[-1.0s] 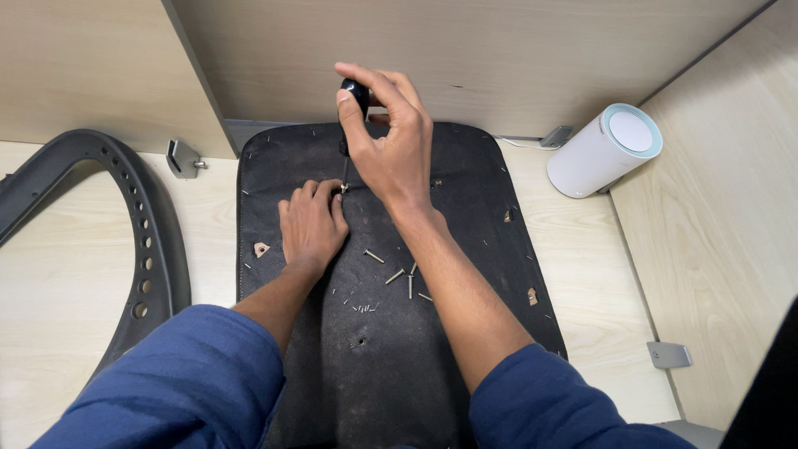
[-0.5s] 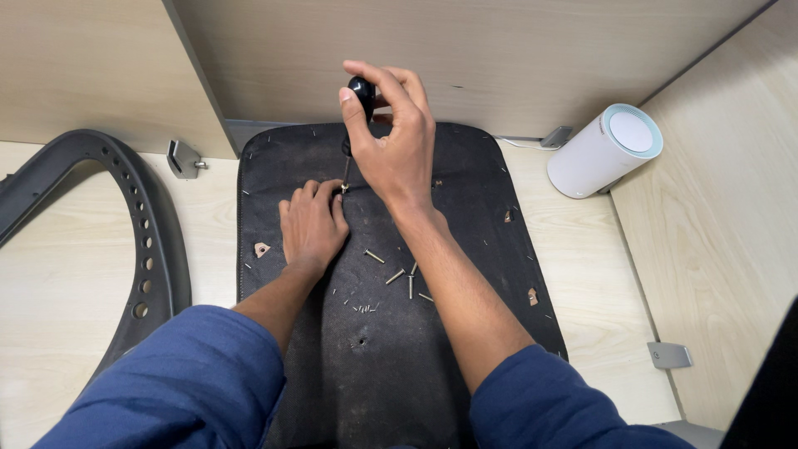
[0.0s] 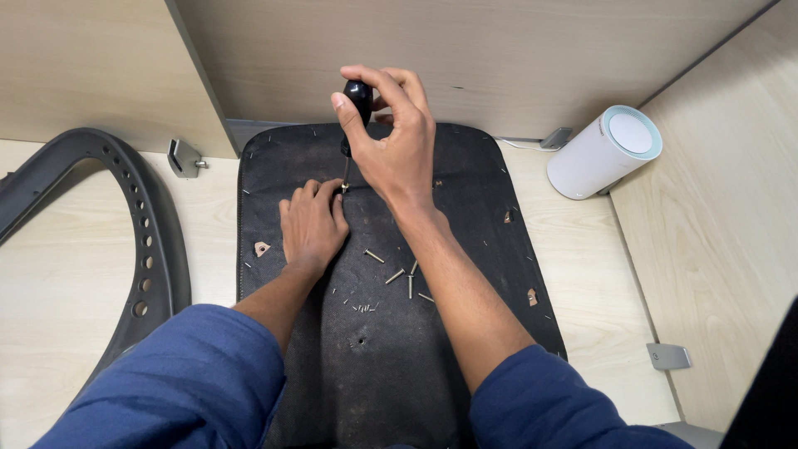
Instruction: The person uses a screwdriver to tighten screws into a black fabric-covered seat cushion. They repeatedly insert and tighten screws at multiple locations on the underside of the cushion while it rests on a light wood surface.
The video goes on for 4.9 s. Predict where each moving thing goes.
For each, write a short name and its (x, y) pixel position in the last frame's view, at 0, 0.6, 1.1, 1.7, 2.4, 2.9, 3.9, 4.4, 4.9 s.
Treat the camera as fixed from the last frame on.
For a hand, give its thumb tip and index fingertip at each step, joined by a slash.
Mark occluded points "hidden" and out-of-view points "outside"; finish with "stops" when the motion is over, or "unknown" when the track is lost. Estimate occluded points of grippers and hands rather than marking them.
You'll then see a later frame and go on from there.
black-handled screwdriver: (348, 136) (350, 136) (352, 134) (349, 135) (349, 135) (368, 157) (407, 366) stops
left hand: (338, 198)/(338, 183) (337, 196)/(336, 187) (337, 195)/(336, 189) (337, 196)/(336, 187) (337, 196)/(336, 186) (343, 197)/(339, 182) (350, 198)/(337, 186) (350, 211)/(336, 190) (346, 205)/(333, 191)
right hand: (338, 101)/(344, 77) (343, 99)/(347, 73) (359, 96)/(349, 66) (346, 92)/(344, 72) (347, 94)/(343, 65) (427, 77)/(424, 34) (352, 200)/(359, 190) (349, 190)/(340, 182) (348, 189)/(331, 177)

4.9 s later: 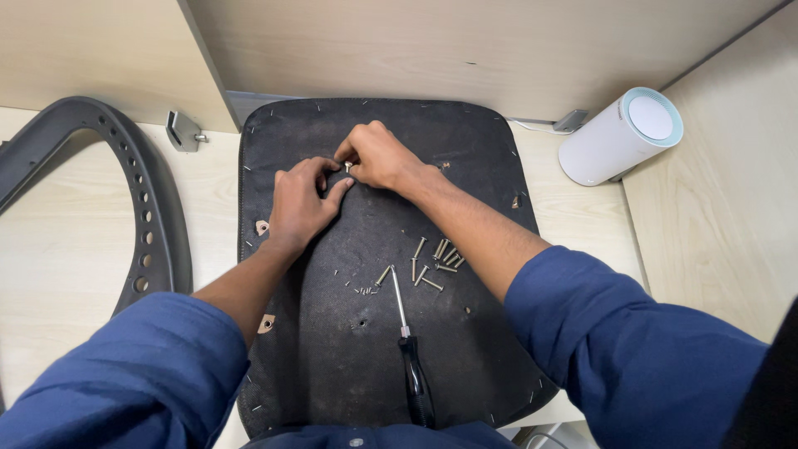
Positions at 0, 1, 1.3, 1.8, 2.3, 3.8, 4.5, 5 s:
left hand: (350, 184)/(336, 168) (328, 175)/(328, 169) stops
right hand: (352, 168)/(335, 155) (345, 172)/(348, 157) (352, 175)/(336, 158) (346, 177)/(342, 159) (345, 166)/(349, 162) (352, 164)/(347, 161) (345, 169)/(355, 159) (351, 164)/(343, 158)

